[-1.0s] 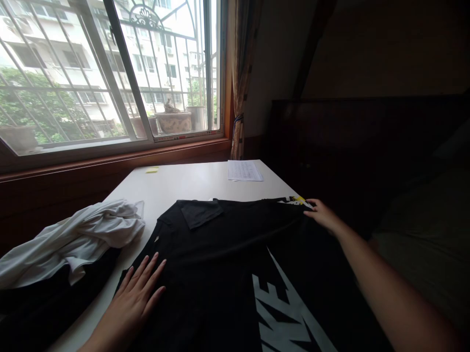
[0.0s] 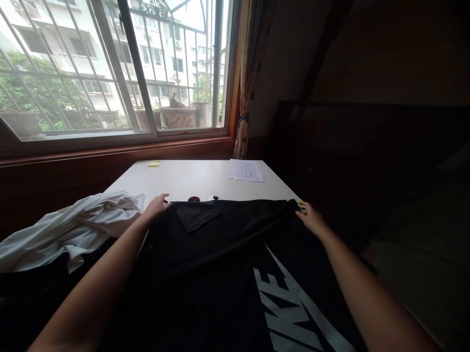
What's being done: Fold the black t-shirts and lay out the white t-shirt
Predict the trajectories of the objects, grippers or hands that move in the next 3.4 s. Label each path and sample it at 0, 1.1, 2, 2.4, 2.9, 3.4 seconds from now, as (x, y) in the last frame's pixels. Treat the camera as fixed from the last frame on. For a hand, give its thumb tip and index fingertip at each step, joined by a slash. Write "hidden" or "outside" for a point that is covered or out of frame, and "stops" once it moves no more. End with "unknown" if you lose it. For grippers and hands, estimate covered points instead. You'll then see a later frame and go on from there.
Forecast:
black Nike t-shirt: (235, 274) (226, 269) (221, 267) (221, 268) (219, 271) (219, 274)
left hand: (170, 204)/(168, 196) (195, 207)/(192, 198) (181, 206)/(175, 198) (179, 208)/(173, 199) (175, 210)/(170, 201) (175, 210)/(172, 201)
right hand: (296, 211)/(299, 203) (245, 206)/(246, 199) (241, 204)/(248, 196) unknown

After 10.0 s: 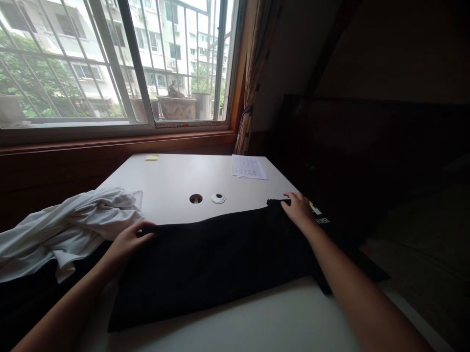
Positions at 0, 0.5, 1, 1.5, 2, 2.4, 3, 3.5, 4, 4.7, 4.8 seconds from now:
black Nike t-shirt: (222, 260) (214, 264) (210, 264) (212, 263) (210, 264) (207, 265) (205, 269) (208, 268) (210, 265) stops
left hand: (158, 233)/(157, 229) (152, 262)/(157, 262) (152, 241)/(147, 245) (155, 233)/(152, 219) (154, 231)/(155, 232) (148, 237)/(136, 247) (140, 241)/(133, 242) (143, 239)/(141, 221) (153, 236)/(153, 216) (150, 233)/(148, 233) (148, 233)/(146, 233)
right hand: (283, 203)/(283, 196) (205, 237)/(198, 227) (199, 227)/(196, 224) (195, 226)/(195, 226) (196, 228)/(195, 225) (184, 237)/(174, 220) (168, 244)/(157, 235) (182, 241)/(177, 235) (187, 233)/(185, 231) (189, 230)/(189, 224) (195, 231)/(196, 223)

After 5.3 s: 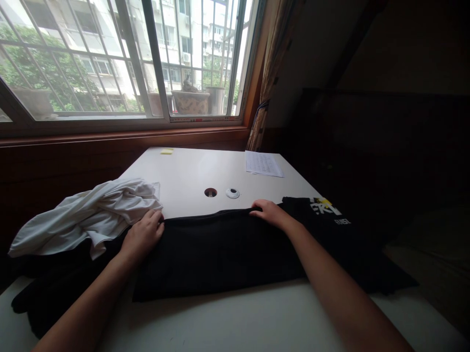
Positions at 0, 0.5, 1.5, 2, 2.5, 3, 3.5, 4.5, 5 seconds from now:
black Nike t-shirt: (228, 251) (227, 257) (229, 268) stops
left hand: (164, 223)/(165, 221) (177, 228)/(176, 228) (171, 245)/(172, 245) (173, 236)/(170, 237) (166, 236)/(162, 237) (158, 243)/(159, 237) (162, 244)/(160, 240) (162, 243)/(160, 240) (167, 246)/(160, 246)
right hand: (250, 213)/(251, 212) (251, 216)/(254, 215) (314, 217)/(313, 214) (304, 205)/(305, 205) (302, 205)/(304, 205) (302, 205)/(305, 204) (280, 205)/(280, 204) outside outside

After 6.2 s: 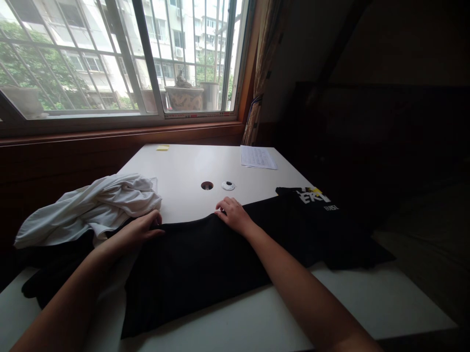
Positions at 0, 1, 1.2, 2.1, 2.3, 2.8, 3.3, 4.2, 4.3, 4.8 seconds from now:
black Nike t-shirt: (222, 258) (221, 246) (221, 246) (222, 246) (224, 243) (224, 240) (226, 239) (230, 238) stops
left hand: (165, 231)/(159, 226) (153, 225)/(157, 218) (153, 226)/(157, 218) (156, 223)/(159, 216) (159, 218)/(162, 210) (166, 219)/(172, 211) (187, 231)/(190, 213) (182, 227)/(185, 210) stops
right hand: (216, 213)/(216, 211) (282, 201)/(279, 198) (289, 201)/(284, 201) (290, 192)/(295, 193) (294, 193)/(298, 193) (276, 203)/(274, 194) (277, 208)/(276, 198) (304, 210)/(311, 212) (305, 210)/(313, 216) (314, 208)/(320, 214)

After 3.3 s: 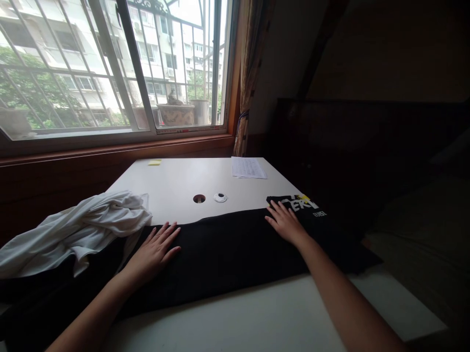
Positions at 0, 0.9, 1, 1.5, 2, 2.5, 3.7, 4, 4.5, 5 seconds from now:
black Nike t-shirt: (219, 254) (224, 252) (224, 252) (225, 252) (233, 251) (234, 251) (205, 254) (215, 253) (228, 247) (228, 247)
left hand: (178, 249)/(181, 229) (173, 244)/(176, 226) (173, 244)/(176, 226) (171, 245)/(176, 227) (164, 241)/(170, 225) (161, 238)/(171, 230) (162, 241)/(169, 234) (164, 244)/(173, 236) (169, 247)/(176, 246) (170, 246)/(176, 245)
right hand: (267, 218)/(266, 207) (294, 218)/(301, 219) (294, 218)/(302, 223) (302, 216)/(308, 221) (311, 219)/(319, 225) (319, 222)/(325, 228) (240, 229)/(240, 215) (253, 227)/(249, 211) (215, 270)/(216, 264) (218, 308)/(213, 287)

